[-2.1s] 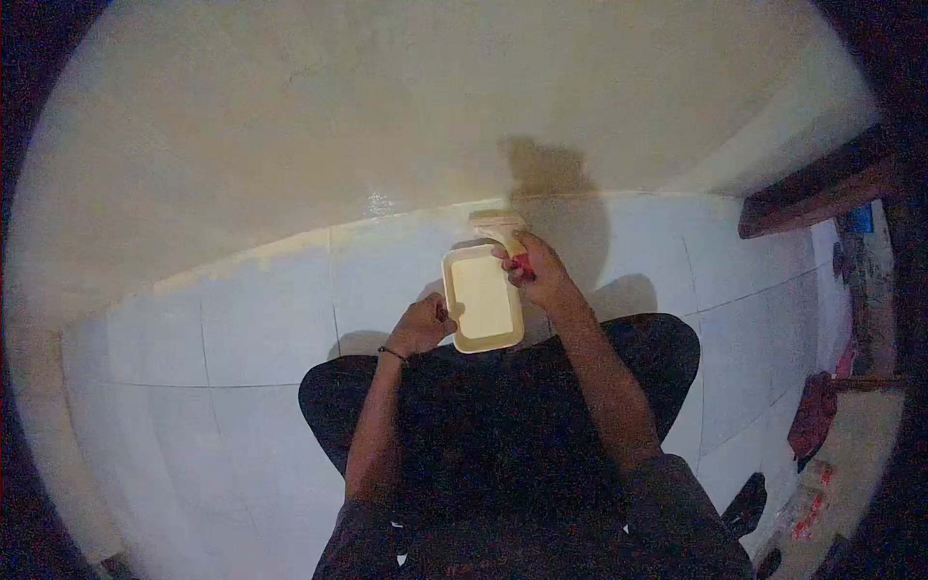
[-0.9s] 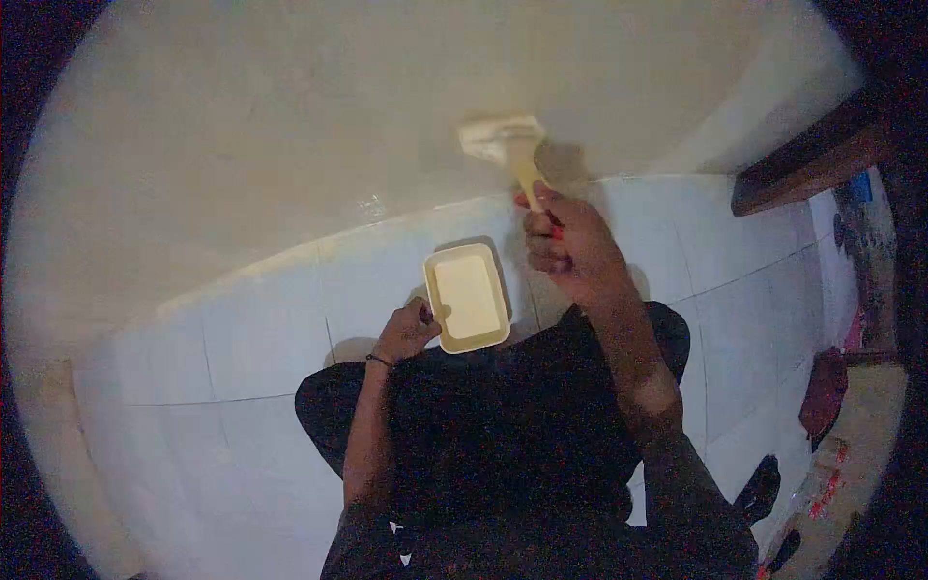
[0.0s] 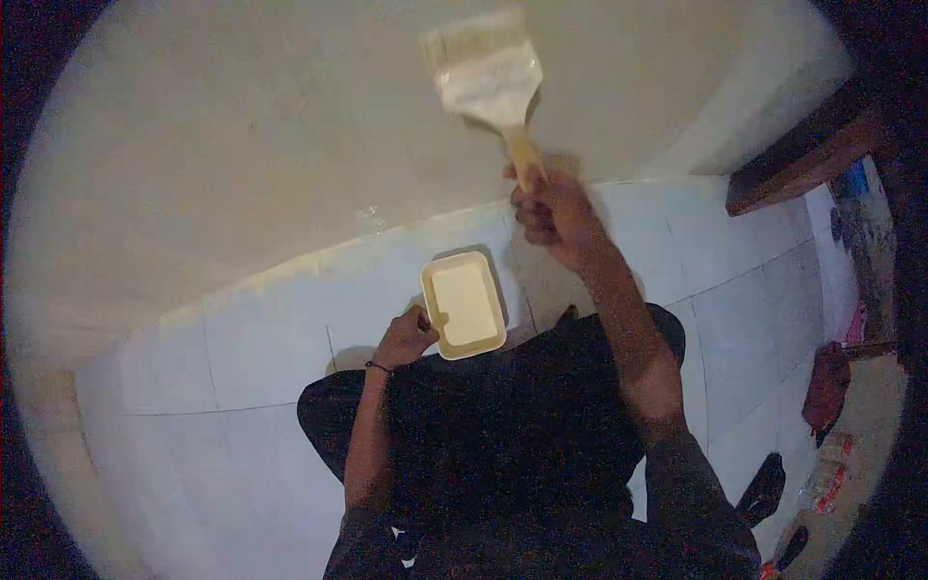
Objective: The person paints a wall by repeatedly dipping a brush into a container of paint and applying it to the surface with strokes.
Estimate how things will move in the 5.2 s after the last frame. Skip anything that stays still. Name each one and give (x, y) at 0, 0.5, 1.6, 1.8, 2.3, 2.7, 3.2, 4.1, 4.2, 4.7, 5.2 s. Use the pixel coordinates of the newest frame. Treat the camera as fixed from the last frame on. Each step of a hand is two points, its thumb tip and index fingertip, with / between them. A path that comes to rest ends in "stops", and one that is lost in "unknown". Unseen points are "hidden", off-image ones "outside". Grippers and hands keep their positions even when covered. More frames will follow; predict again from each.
wide paintbrush with red-tipped handle: (509, 123) (477, 233) (511, 213) (538, 162) outside (541, 93) (513, 216) (508, 239) (507, 236) (532, 188) (563, 26)
left hand: (438, 331)/(425, 324) (437, 332)/(425, 324) (439, 332)/(427, 326) (440, 331)/(428, 324) (438, 333)/(427, 326) (438, 333)/(429, 322) (440, 334)/(428, 325) (434, 319)/(426, 317) stops
right hand: (533, 167)/(508, 172) (491, 254)/(481, 270) (522, 224)/(509, 239) (563, 196)/(538, 212) outside (552, 147)/(533, 141) (522, 251)/(516, 251) (513, 249)/(508, 257) (512, 244)/(507, 252) (550, 209)/(530, 223) outside

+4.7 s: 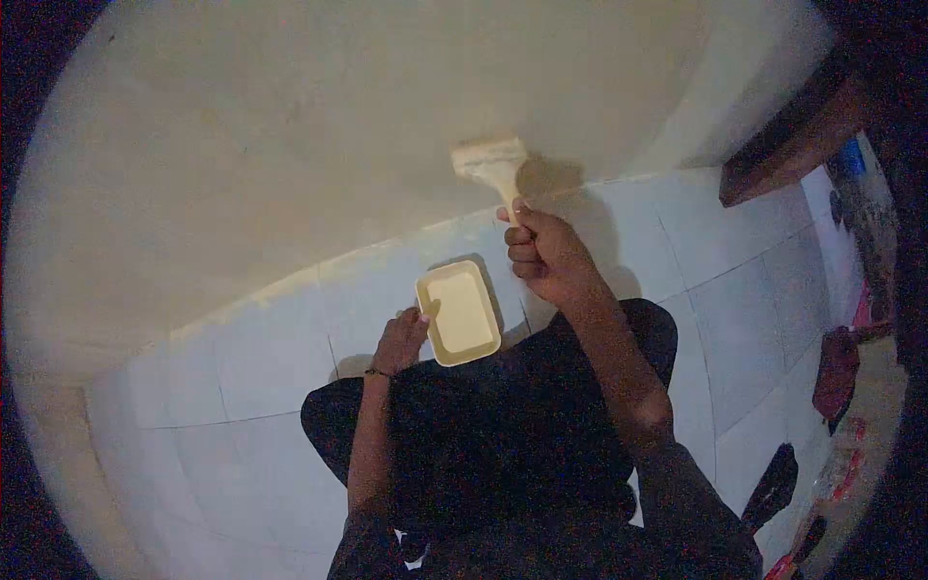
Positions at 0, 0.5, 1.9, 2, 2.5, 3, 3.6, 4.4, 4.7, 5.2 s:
wide paintbrush with red-tipped handle: (502, 180) (474, 5) (423, 231) (414, 222) (295, 47) outside (353, 149) (434, 268) (437, 267) (454, 249)
left hand: (426, 316)/(422, 321) (426, 318)/(421, 320) (427, 317)/(422, 317) (427, 317)/(422, 321) (424, 325)/(430, 307) (411, 327)/(416, 322) (409, 316)/(411, 317) (409, 325)/(408, 331) (416, 331)/(414, 337) (406, 335)/(404, 330)
right hand: (522, 199)/(504, 215) outside (430, 242)/(424, 256) (430, 228)/(419, 251) (342, 104)/(320, 127) outside/(288, 16) (361, 196)/(357, 211) (440, 282)/(433, 293) (434, 273)/(433, 281) (458, 258)/(453, 269)

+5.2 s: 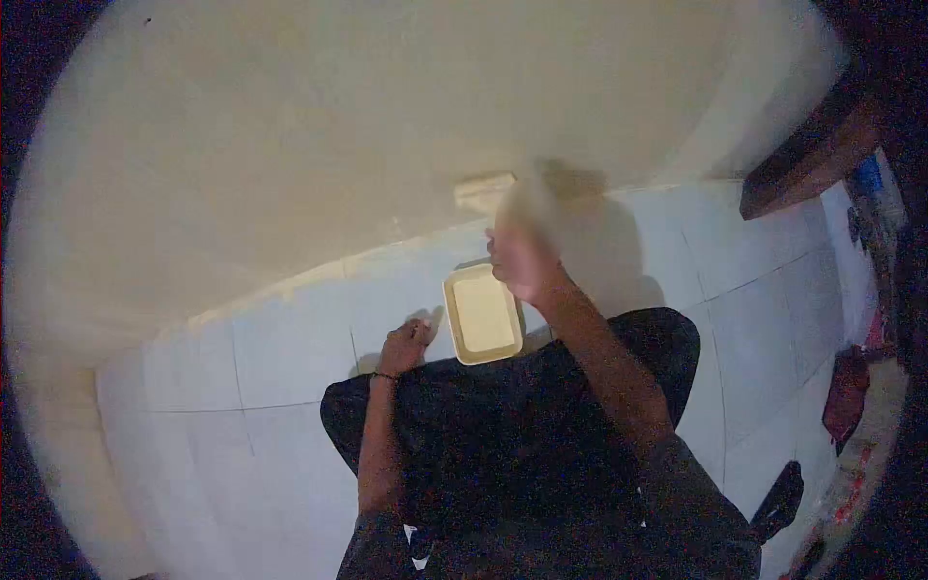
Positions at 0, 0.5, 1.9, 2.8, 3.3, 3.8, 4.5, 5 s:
wide paintbrush with red-tipped handle: (494, 207) (551, 97) (536, 246) (499, 246) (550, 205) (613, 25) (567, 104) (560, 125)
right hand: (501, 219)/(493, 234) (576, 154)/(541, 160) (542, 256)/(544, 260) (516, 255)/(511, 267) (561, 215)/(554, 228) (663, 85)/(621, 89) (582, 150)/(559, 150) (570, 158)/(550, 160)

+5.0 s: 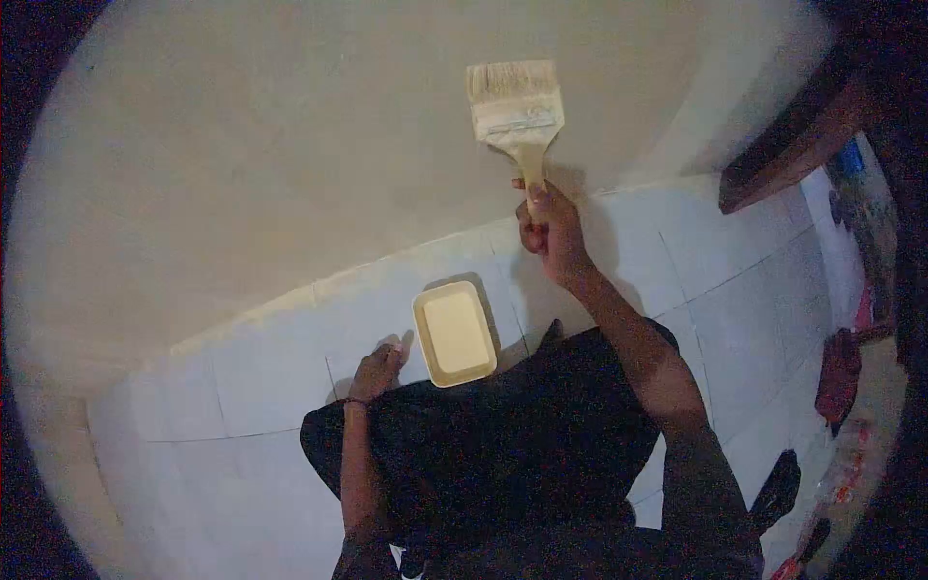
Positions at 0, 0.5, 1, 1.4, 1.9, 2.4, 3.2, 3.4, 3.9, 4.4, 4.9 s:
wide paintbrush with red-tipped handle: (526, 152) (497, 204) (499, 256) (495, 226) (467, 84) (425, 160) (442, 271) (443, 269) (427, 228) (426, 81) (452, 256)
right hand: (536, 187)/(517, 187) (496, 237)/(490, 244) (493, 264)/(493, 274) (501, 236)/(499, 253) (487, 136)/(461, 146) (434, 210)/(427, 210) (446, 283)/(439, 293) (448, 283)/(441, 292) (436, 261)/(430, 267) (446, 112)/(420, 126) (461, 279)/(458, 289)

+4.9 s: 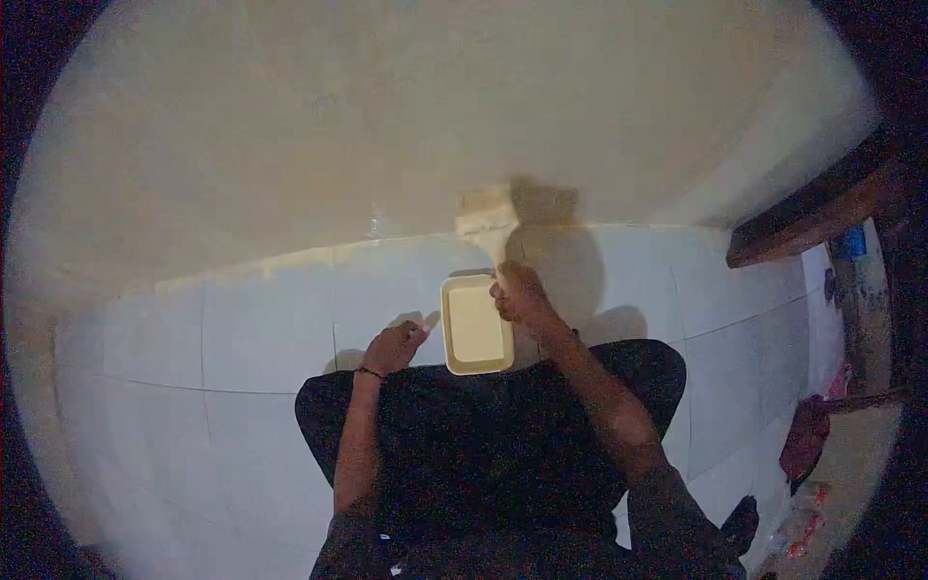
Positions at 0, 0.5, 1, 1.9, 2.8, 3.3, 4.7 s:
wide paintbrush with red-tipped handle: (493, 239) (435, 262) (427, 218) (387, 170) (386, 248) (376, 174) (443, 243)
right hand: (500, 263)/(492, 273) (430, 267)/(427, 276) (426, 247)/(418, 252) (391, 208)/(379, 217) (384, 258)/(376, 269) (380, 203)/(375, 213) (448, 261)/(439, 268)

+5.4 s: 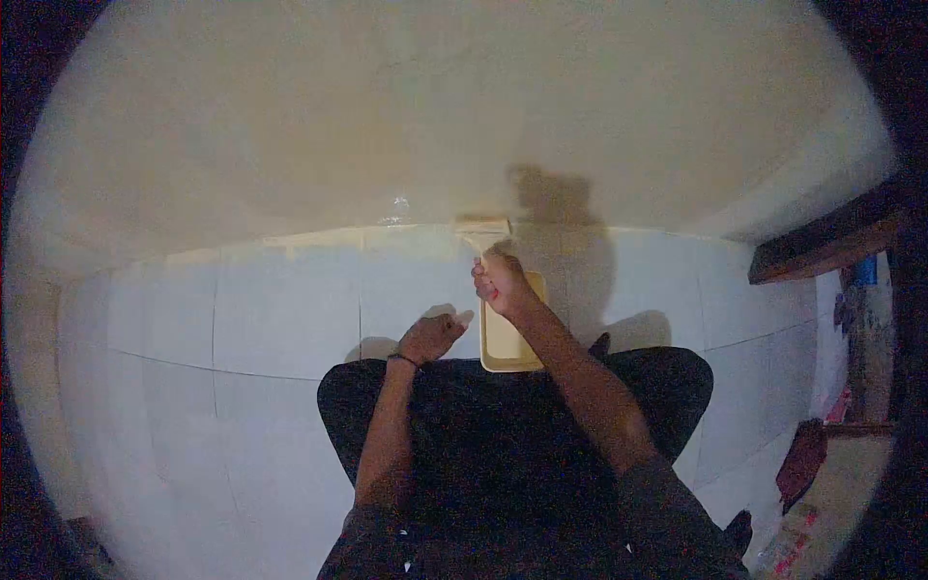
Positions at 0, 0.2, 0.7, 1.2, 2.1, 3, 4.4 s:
wide paintbrush with red-tipped handle: (484, 244) (504, 224) (567, 124) (570, 132) (538, 254) (624, 178) (563, 254)
right hand: (480, 253)/(479, 260) (505, 236)/(499, 245) (577, 158)/(546, 162) (580, 177)/(556, 179) (542, 260)/(533, 270) (629, 208)/(609, 210) (561, 268)/(555, 277)

